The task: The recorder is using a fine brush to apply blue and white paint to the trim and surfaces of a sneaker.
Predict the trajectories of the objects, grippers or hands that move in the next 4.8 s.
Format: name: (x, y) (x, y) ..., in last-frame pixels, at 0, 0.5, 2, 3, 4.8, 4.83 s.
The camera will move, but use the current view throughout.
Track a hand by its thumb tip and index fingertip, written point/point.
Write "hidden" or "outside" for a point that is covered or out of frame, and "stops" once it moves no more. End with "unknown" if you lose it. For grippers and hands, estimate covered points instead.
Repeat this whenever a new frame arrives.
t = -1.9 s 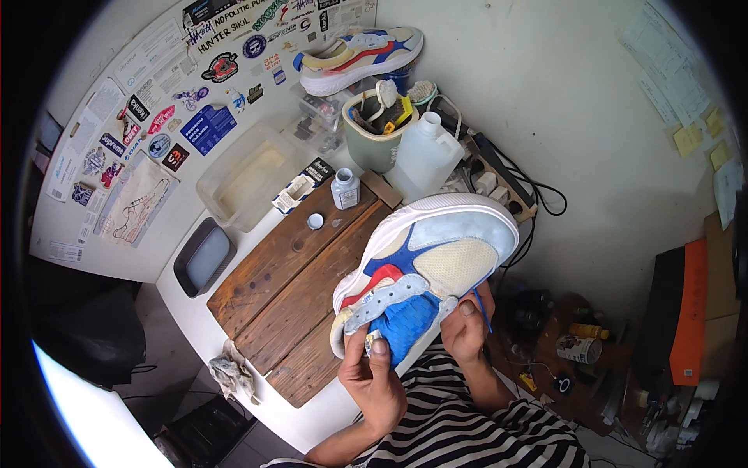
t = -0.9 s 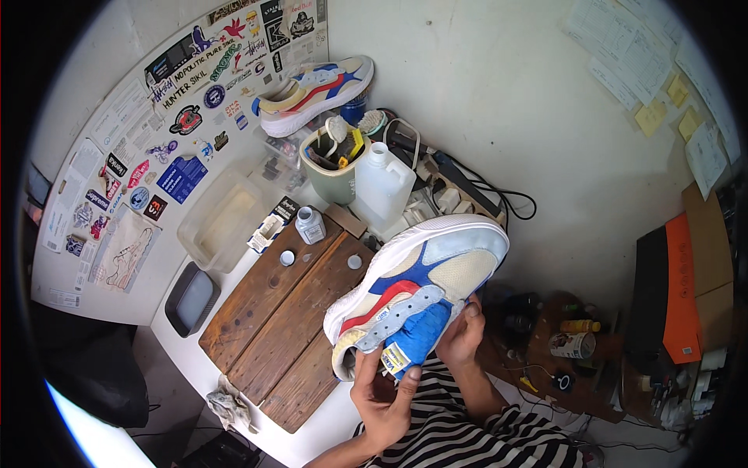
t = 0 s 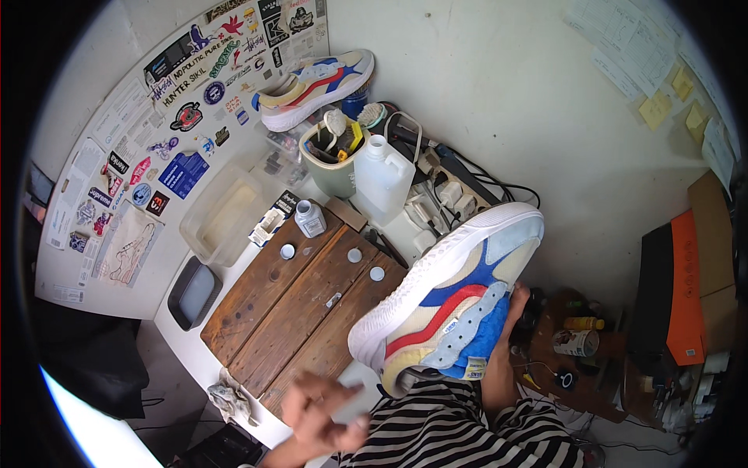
multicolored sneaker: (450, 298) (437, 309) (299, 333) (234, 301) stops
blue-handled paintbrush: hidden hidden (421, 257) (330, 256) (344, 311) (345, 312)
left hand: (380, 407)/(362, 376) (374, 346)/(383, 325) (265, 373)/(285, 296) (205, 339)/(214, 265) (211, 367)/(211, 275) (210, 367)/(211, 275)
right hand: (517, 280)/(482, 264) (481, 270)/(451, 271) (419, 257)/(407, 252) (315, 260)/(311, 249) (333, 317)/(338, 300) (333, 317)/(337, 302)

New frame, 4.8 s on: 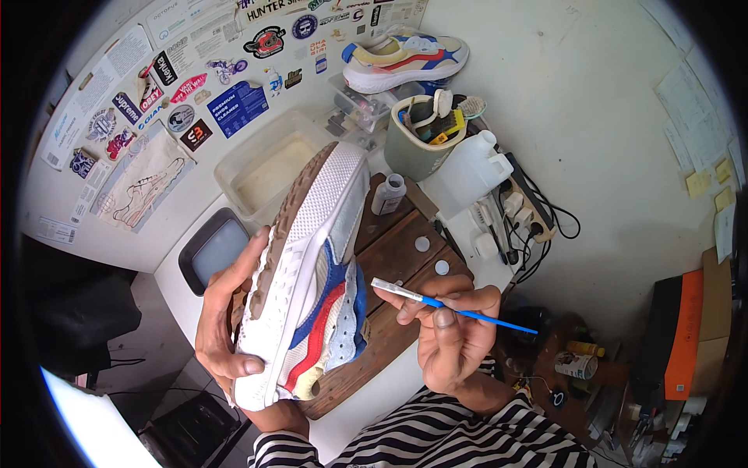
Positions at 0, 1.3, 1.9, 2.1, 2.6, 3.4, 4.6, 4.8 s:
left hand: (255, 362)/(262, 239) (272, 376)/(277, 244) stops

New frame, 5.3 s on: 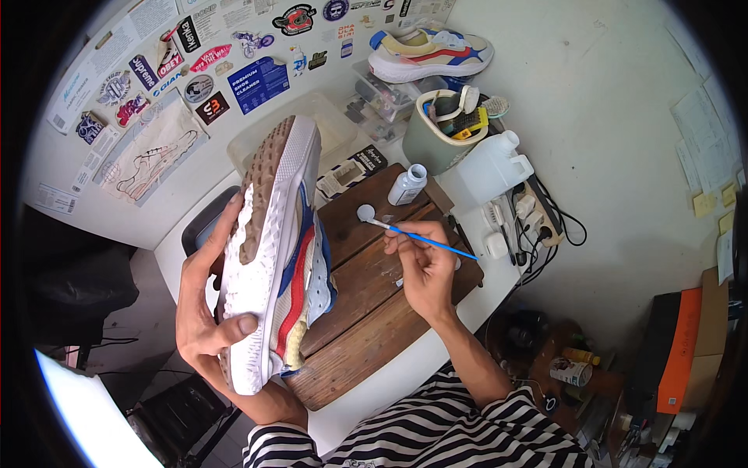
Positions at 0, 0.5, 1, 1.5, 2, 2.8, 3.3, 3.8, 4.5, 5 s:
multicolored sneaker: (276, 257) (285, 257) (297, 262) (315, 268) (315, 268) (316, 269) (316, 271) (311, 268) (312, 269) (305, 259)
blue-handled paintbrush: (423, 239) (405, 229) (456, 252) (455, 294) (451, 289) (453, 285) (451, 279) (450, 288) (447, 285) (447, 275)
left hand: (249, 324)/(236, 209) (260, 332)/(250, 209) (255, 346)/(253, 215) (264, 364)/(281, 225) (269, 372)/(281, 223) (268, 368)/(284, 222) (265, 373)/(278, 228) (261, 375)/(266, 228) (264, 371)/(267, 228) (272, 346)/(259, 212)
right hand: (400, 240)/(404, 228) (382, 227)/(387, 217) (440, 254)/(450, 242) (433, 296)/(455, 286) (427, 293)/(448, 278) (432, 289)/(451, 276) (434, 281)/(450, 269) (425, 291)/(448, 279) (423, 290)/(445, 278) (425, 279)/(445, 265)

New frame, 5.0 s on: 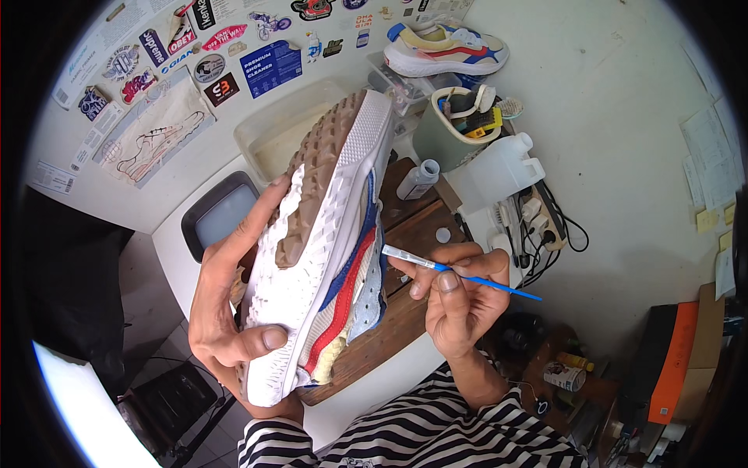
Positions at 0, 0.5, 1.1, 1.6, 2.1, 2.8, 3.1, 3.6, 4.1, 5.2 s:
blue-handled paintbrush: (462, 274) (458, 273) (458, 272) (461, 276) (459, 276) (459, 282) (457, 283) (456, 285) stops
left hand: (280, 342)/(269, 198) (292, 356)/(270, 206) (291, 359)/(271, 207) (291, 353)/(272, 202) (290, 354)/(273, 204) (291, 354)/(272, 193) stops
right hand: (439, 277)/(460, 263) (436, 278)/(454, 264) (437, 277)/(455, 263) (438, 280)/(458, 266) (436, 280)/(456, 268) (435, 285)/(456, 273) (432, 286)/(456, 276) (428, 286)/(453, 277) (432, 286)/(453, 279) (429, 290)/(451, 283)

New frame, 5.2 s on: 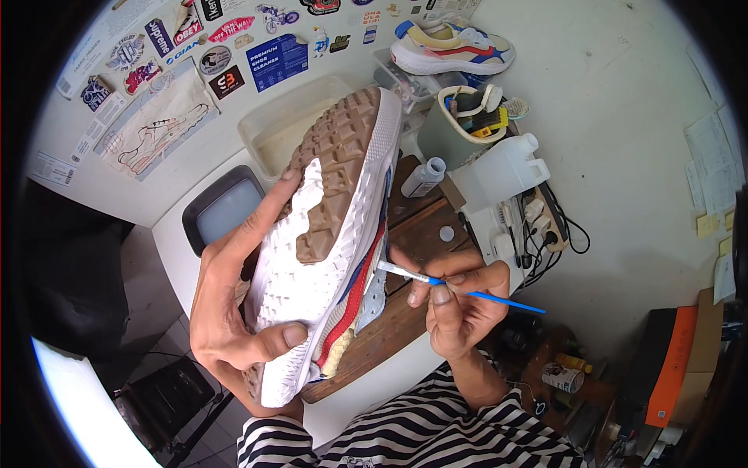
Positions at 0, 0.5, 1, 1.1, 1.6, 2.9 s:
multicolored sneaker: (324, 247) (321, 247) (321, 248) (321, 248) (297, 242) (302, 256)
blue-handled paintbrush: (460, 289) (457, 292) (457, 294) (457, 294) (454, 238) (464, 282)
left hand: (299, 351)/(283, 186) (299, 348)/(287, 184) (298, 346)/(285, 187) (298, 347)/(285, 187) (283, 302)/(258, 165) (281, 305)/(259, 200)
right hand: (434, 288)/(456, 282) (429, 295)/(451, 283) (431, 292)/(452, 288) (430, 292)/(451, 288) (430, 236)/(436, 225) (448, 282)/(466, 273)

